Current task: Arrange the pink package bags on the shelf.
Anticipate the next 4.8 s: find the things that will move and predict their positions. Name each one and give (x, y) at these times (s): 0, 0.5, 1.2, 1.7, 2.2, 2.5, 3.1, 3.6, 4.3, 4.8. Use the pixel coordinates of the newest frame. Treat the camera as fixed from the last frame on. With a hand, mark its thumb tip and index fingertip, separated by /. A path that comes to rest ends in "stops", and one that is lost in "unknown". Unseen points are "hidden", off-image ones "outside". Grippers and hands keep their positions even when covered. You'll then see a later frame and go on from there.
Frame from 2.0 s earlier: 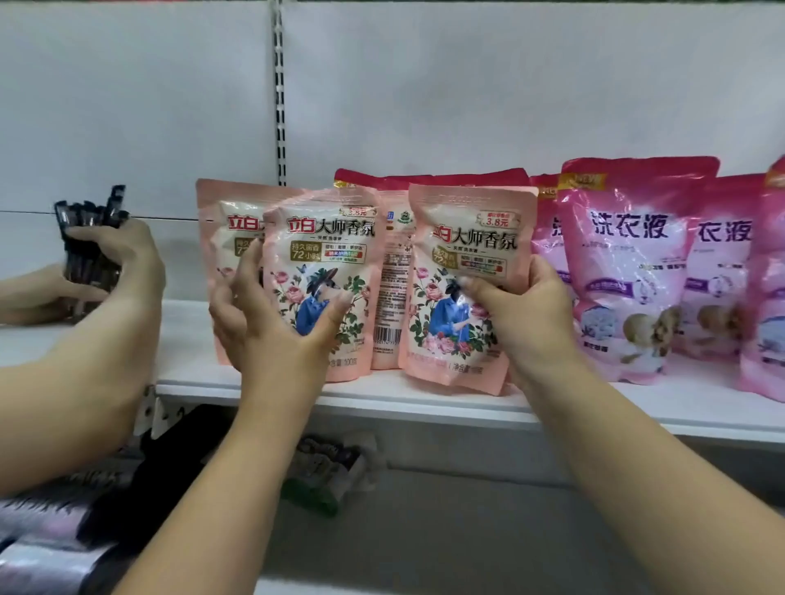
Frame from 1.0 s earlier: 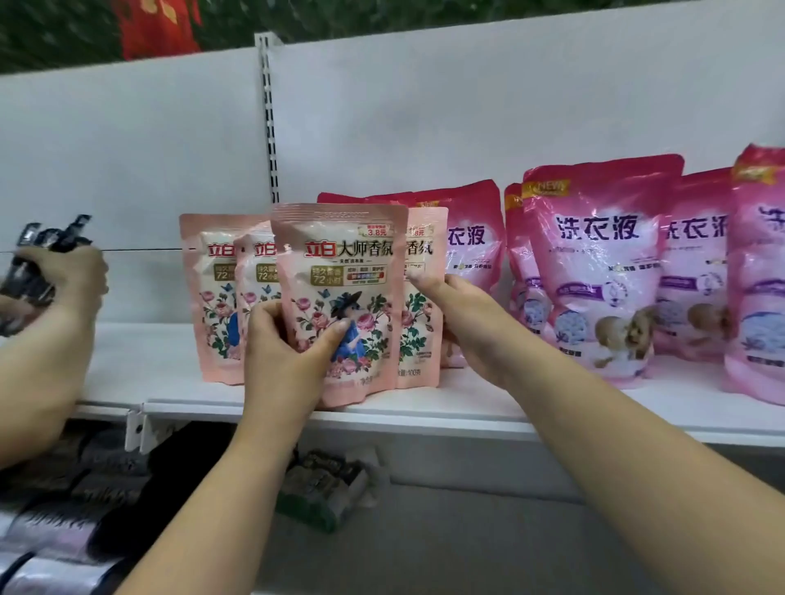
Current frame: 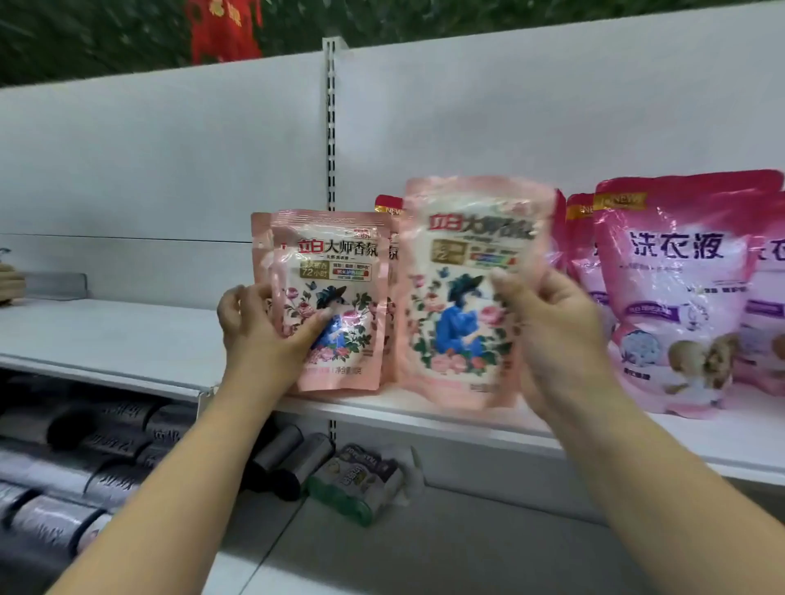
small peach floral detergent pouch: (331, 302) (327, 298) (295, 290) (294, 295) stops
small peach floral detergent pouch: (469, 292) (375, 299) stops
large pink laundry detergent bag: hidden (449, 327) (449, 327) (492, 341) (656, 365) (639, 299) (437, 268) (427, 269) (432, 267) (421, 272)
large pink laundry detergent bag: (522, 257) (522, 257) (522, 257) (522, 257) (513, 265) (508, 269) (497, 278) (505, 275) (506, 269) (507, 269)
left hand: (324, 307)/(270, 284) (330, 296)/(292, 282) (377, 353)/(270, 261) (386, 360)/(280, 258) (589, 462)/(496, 345) (567, 292)/(543, 291) (444, 279)/(406, 290) (433, 278)/(400, 283) (437, 283)/(424, 303) (439, 281)/(420, 293)
right hand: (485, 269)/(490, 270) (413, 274)/(410, 283) (453, 283)/(484, 255) (493, 321)/(512, 338) (644, 352)/(643, 365) (574, 345)/(582, 338) (497, 283)/(539, 275) (529, 281)/(529, 285) (494, 290)/(550, 293) (509, 244)/(533, 263)

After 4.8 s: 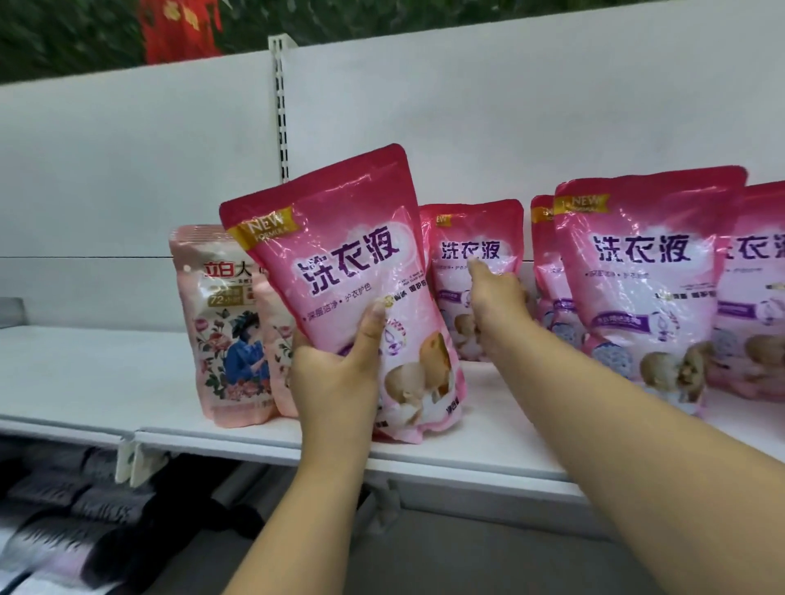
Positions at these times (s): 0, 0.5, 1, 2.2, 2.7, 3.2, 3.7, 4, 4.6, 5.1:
small peach floral detergent pouch: (227, 326) (227, 326) (227, 326) (227, 326) (227, 326) (227, 326) (231, 322) (215, 323) (217, 334) (162, 335)
small peach floral detergent pouch: (278, 343) (278, 343) (278, 343) (278, 343) (278, 343) (278, 343) (299, 306) (256, 306) (249, 315) (205, 314)
large pink laundry detergent bag: (356, 294) (442, 307) (478, 295) (453, 278) (475, 281) (467, 279) (392, 240) stops
left hand: (385, 301)/(371, 312) (448, 307)/(382, 267) (446, 473)/(413, 447) (438, 454)/(410, 436) (437, 451)/(411, 435) (440, 456)/(414, 445) (276, 275)/(194, 255) (284, 278)/(235, 256) (264, 298)/(257, 299) (203, 303)/(237, 286)
right hand: (473, 251)/(500, 269) (454, 277)/(460, 292) (455, 352)/(518, 322) (455, 321)/(494, 290) (476, 335)/(504, 323) (474, 334)/(506, 325) (327, 267)/(383, 267) (292, 277)/(310, 289) (298, 295)/(311, 300) (251, 285)/(278, 294)

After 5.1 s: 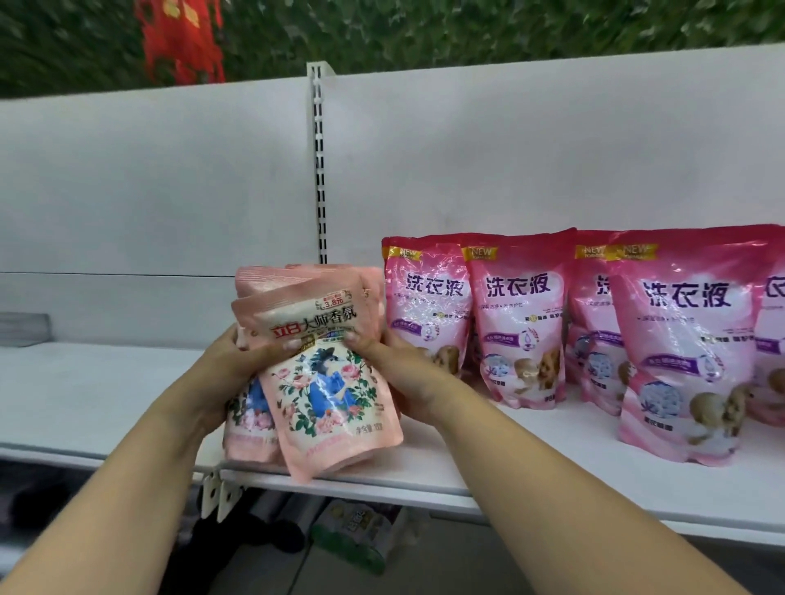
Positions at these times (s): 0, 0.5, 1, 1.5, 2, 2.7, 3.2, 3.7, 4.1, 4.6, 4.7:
small peach floral detergent pouch: (253, 380) (263, 378) (264, 380) (268, 376) (301, 376) (298, 380) (277, 374) stops
small peach floral detergent pouch: (321, 374) (325, 376) (332, 373) (335, 374) (361, 372) (361, 371) (337, 366) stops
large pink laundry detergent bag: (427, 313) (428, 323) (400, 315) (516, 339) (534, 334) (529, 329) stops
large pink laundry detergent bag: hidden hidden (439, 320) (439, 320) (439, 320) (439, 320) (431, 315) (423, 306) (412, 304) (418, 313) (415, 312)
left hand: (308, 359)/(304, 323) (310, 342)/(287, 322) (307, 342)/(278, 327) (312, 338)/(279, 328) (341, 336)/(308, 321) (341, 340)/(310, 327) (317, 335)/(263, 331) (315, 341)/(268, 327) (311, 339)/(265, 327) stops
right hand: (322, 325)/(334, 325) (432, 320)/(454, 340) (404, 339)/(402, 333) (515, 365)/(517, 353) (490, 393)/(560, 307) (502, 394)/(535, 325) (414, 312)/(420, 336) (430, 307)/(458, 316) (411, 313)/(433, 326) (408, 326)/(430, 320) (405, 332)/(428, 321)

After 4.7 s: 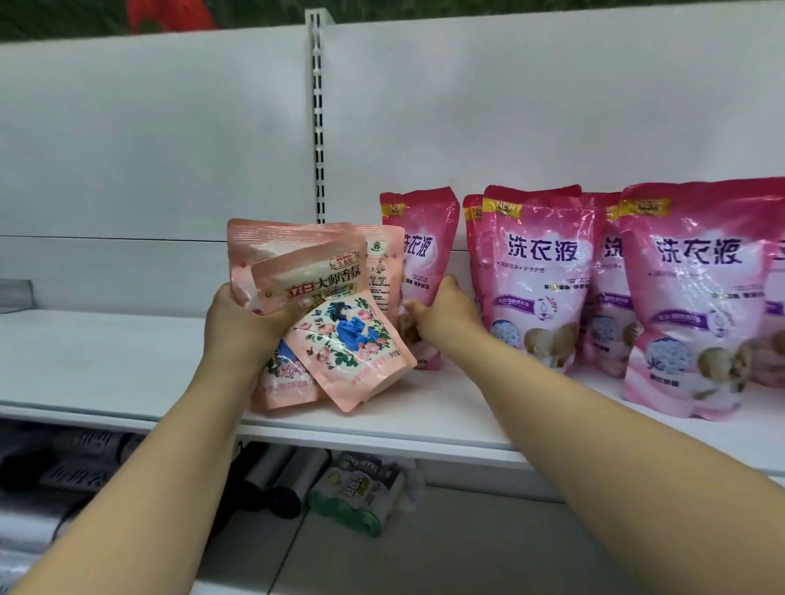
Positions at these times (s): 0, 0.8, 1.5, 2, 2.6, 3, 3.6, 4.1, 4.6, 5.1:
small peach floral detergent pouch: (272, 334) (287, 332) (299, 331) (273, 327) (247, 319) (255, 325) (309, 242) (292, 248) (245, 238) (214, 245)
small peach floral detergent pouch: (335, 321) (349, 332) (363, 326) (339, 323) (309, 311) (319, 328) (321, 347) (308, 356) (275, 319) (268, 315)
small peach floral detergent pouch: hidden hidden hidden hidden (417, 300) (398, 287) hidden hidden hidden (343, 281)
large pink laundry detergent bag: (420, 270) (504, 299) (555, 299) stops
left hand: (311, 292)/(262, 285) (329, 306)/(286, 286) (339, 298)/(307, 282) (309, 297)/(284, 293) (273, 294)/(238, 293) (292, 299)/(266, 288) (320, 313)/(326, 298) (324, 299)/(324, 281) (267, 285)/(267, 273) (233, 289)/(238, 290)
right hand: (408, 293)/(431, 284) (488, 324)/(525, 281) (538, 350)/(598, 290) (394, 278)/(430, 253) (424, 256)/(430, 262) (405, 244)/(414, 257) (389, 226)/(314, 257) (363, 255)/(289, 265) (361, 212)/(310, 251) (345, 283)/(344, 289)

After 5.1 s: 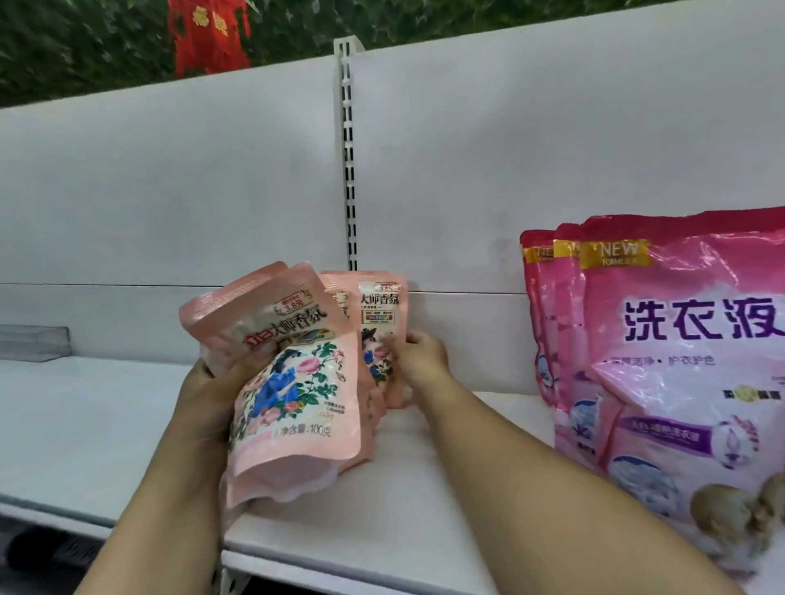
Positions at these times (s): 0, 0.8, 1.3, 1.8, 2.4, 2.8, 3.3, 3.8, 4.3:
small peach floral detergent pouch: (233, 301) (237, 300) (248, 363) (267, 380) (294, 378) (285, 379) (286, 375) (299, 374) (449, 339)
small peach floral detergent pouch: (292, 380) (301, 377) (320, 377) (346, 388) (447, 317) (393, 334) (394, 333) (387, 342) (387, 342)
small peach floral detergent pouch: hidden hidden hidden hidden (336, 357) (336, 357) (336, 357) (336, 357) (320, 376)
small peach floral detergent pouch: (378, 334) (470, 331) (484, 330) stops
left hand: (253, 350)/(259, 349) (290, 353)/(279, 331) (292, 352)/(277, 328) (314, 357)/(282, 328) (292, 338)/(280, 336) (279, 338)/(264, 337) (283, 338)/(269, 337) (293, 329)/(268, 327) (326, 356)/(275, 319)
right hand: (380, 335)/(379, 341) (472, 333)/(503, 336) (476, 352)/(537, 343) (315, 377)/(360, 344) (472, 294)/(466, 295) (404, 314)/(406, 310) (396, 290)/(439, 278) (334, 345)/(338, 355) (493, 321)/(484, 322)

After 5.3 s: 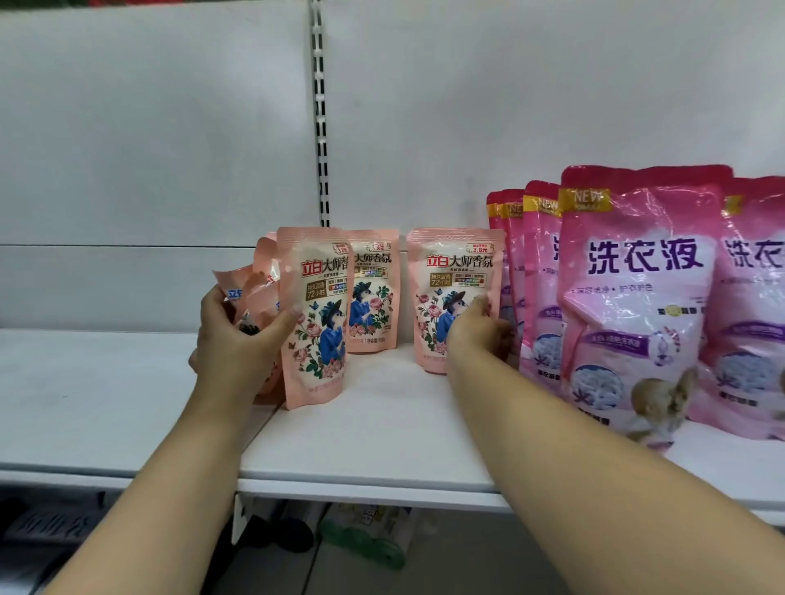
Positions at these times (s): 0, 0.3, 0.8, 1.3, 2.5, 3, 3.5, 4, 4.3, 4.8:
small peach floral detergent pouch: (454, 301) (437, 301) (466, 298) (455, 295) (459, 296) (458, 297) hidden hidden hidden hidden
small peach floral detergent pouch: (314, 317) (311, 317) (311, 316) (313, 316) (311, 316) (325, 317) (436, 306) (472, 334) (496, 335) (496, 335)
small peach floral detergent pouch: (245, 321) (254, 323) (250, 327) (249, 325) (249, 328) (258, 334) (273, 337) (243, 353) (326, 352) (289, 359)
small peach floral detergent pouch: (266, 276) (268, 267) (265, 265) (263, 264) (263, 265) (265, 264) (322, 306) (301, 318) (394, 326) (378, 357)
left hand: (301, 303)/(251, 280) (288, 285)/(245, 279) (281, 281)/(244, 275) (272, 284)/(241, 277) (270, 281)/(238, 274) (242, 272)/(254, 286) (255, 271)/(275, 277) (210, 246)/(213, 273) (308, 247)/(326, 269) (223, 245)/(290, 267)
right hand: (489, 296)/(507, 324) (447, 299)/(494, 321) (471, 316)/(490, 315) (503, 338)/(490, 343) (433, 332)/(515, 330) (316, 307)/(351, 302) (426, 303)/(454, 290) (454, 349)/(567, 262) (365, 338)/(384, 294) (387, 307)/(387, 306)

